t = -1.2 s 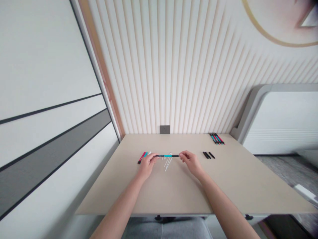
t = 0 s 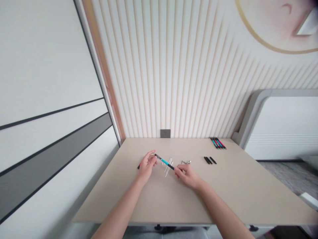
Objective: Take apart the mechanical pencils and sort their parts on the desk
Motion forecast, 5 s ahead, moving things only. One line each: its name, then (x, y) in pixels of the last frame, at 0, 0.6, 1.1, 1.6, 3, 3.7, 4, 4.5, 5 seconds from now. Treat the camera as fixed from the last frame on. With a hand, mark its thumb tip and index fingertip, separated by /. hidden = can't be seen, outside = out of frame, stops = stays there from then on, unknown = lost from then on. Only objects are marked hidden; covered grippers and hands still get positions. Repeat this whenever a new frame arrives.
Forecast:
teal mechanical pencil with black grip: (165, 163) (168, 162) (168, 165) (167, 164) (177, 161) (189, 145) (212, 143) stops
left hand: (156, 157)/(156, 151) (171, 161)/(167, 148) (171, 162)/(170, 152) (170, 160)/(168, 150) (172, 162)/(174, 162) (161, 154)/(162, 153) (166, 159)/(169, 160) stops
right hand: (175, 169)/(177, 178) (171, 166)/(172, 174) (173, 165)/(171, 171) (173, 167)/(169, 169) (182, 157)/(181, 156) (195, 148)/(195, 148) (214, 144)/(214, 146) (215, 146)/(216, 150) (216, 150)/(216, 154)

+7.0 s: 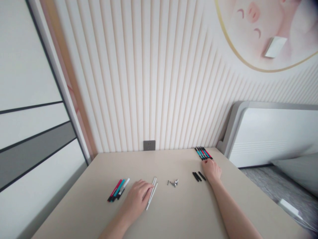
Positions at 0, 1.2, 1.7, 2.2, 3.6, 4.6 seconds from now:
teal pencil barrel: (118, 190) (118, 190) (118, 190) (118, 190) (129, 183) (128, 177)
left hand: (152, 189)/(155, 191) (152, 189)/(155, 192) (152, 190)/(156, 192) (148, 186)/(151, 189) (129, 182)/(130, 183) (127, 179)/(129, 179)
right hand: (205, 161)/(206, 164) (206, 162)/(206, 165) (205, 161)/(205, 164) (205, 161)/(205, 163) (167, 178)/(165, 182) (151, 187)/(148, 189)

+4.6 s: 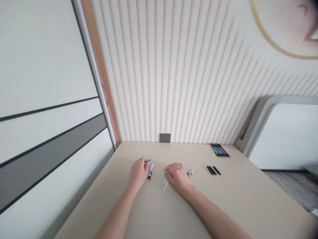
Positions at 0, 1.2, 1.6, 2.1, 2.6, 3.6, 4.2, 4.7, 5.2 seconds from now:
teal pencil barrel: (148, 161) (167, 173) (168, 169) (168, 171) (168, 170) (165, 165) stops
thin white inner tube: (167, 184) (167, 184) (167, 184) (167, 184) (167, 184) (167, 183) (168, 186) (176, 163) (177, 163)
left hand: (147, 163)/(149, 163) (166, 177)/(170, 172) (162, 173)/(165, 172) (164, 173)/(166, 173) (163, 172)/(166, 172) (160, 168)/(162, 166) stops
right hand: (167, 172)/(165, 173) (175, 174)/(172, 173) (177, 171)/(174, 170) (177, 172)/(173, 170) (178, 172)/(174, 168) (173, 181)/(168, 179) (172, 183)/(172, 186) (182, 165)/(177, 163) (184, 165)/(179, 164)

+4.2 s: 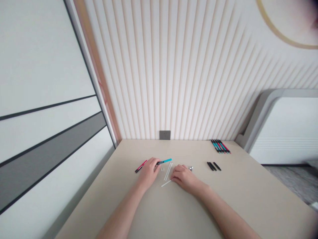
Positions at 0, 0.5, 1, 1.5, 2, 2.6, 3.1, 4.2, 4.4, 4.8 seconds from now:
thin white inner tube: (168, 182) (176, 160) (177, 159) (175, 161) stops
right hand: (172, 179)/(172, 182) (182, 162)/(177, 160) (183, 161)/(179, 160) (181, 163)/(177, 163) (183, 161)/(180, 161) (181, 163)/(181, 154) (182, 163)/(180, 164) (184, 169)/(183, 168) (183, 168)/(182, 168) (185, 162)/(181, 161)

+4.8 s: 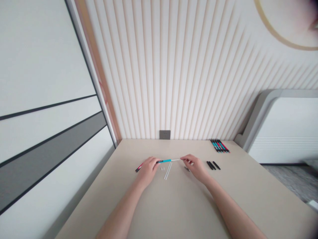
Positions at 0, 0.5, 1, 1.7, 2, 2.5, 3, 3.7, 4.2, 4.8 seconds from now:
right hand: (185, 161)/(181, 160) (184, 162)/(180, 159) (184, 163)/(180, 160) (182, 165)/(178, 166) (182, 163)/(179, 159) (182, 162)/(179, 159) (183, 162)/(180, 157) (182, 163)/(179, 159) (210, 160)/(208, 160) (207, 163)/(205, 162)

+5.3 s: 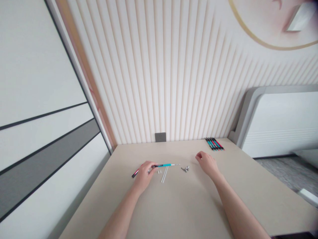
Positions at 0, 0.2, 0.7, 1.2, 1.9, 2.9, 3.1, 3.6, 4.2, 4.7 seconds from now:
black pencil grip: hidden (189, 157) (183, 158) (176, 161) (175, 165) stops
right hand: (198, 157)/(197, 158) (191, 152)/(189, 152) (185, 154)/(183, 155) (181, 159)/(178, 157) (178, 160)/(174, 162) (178, 160)/(180, 173) (178, 163)/(176, 164) (178, 164)/(176, 165) (177, 168)/(176, 168) unknown

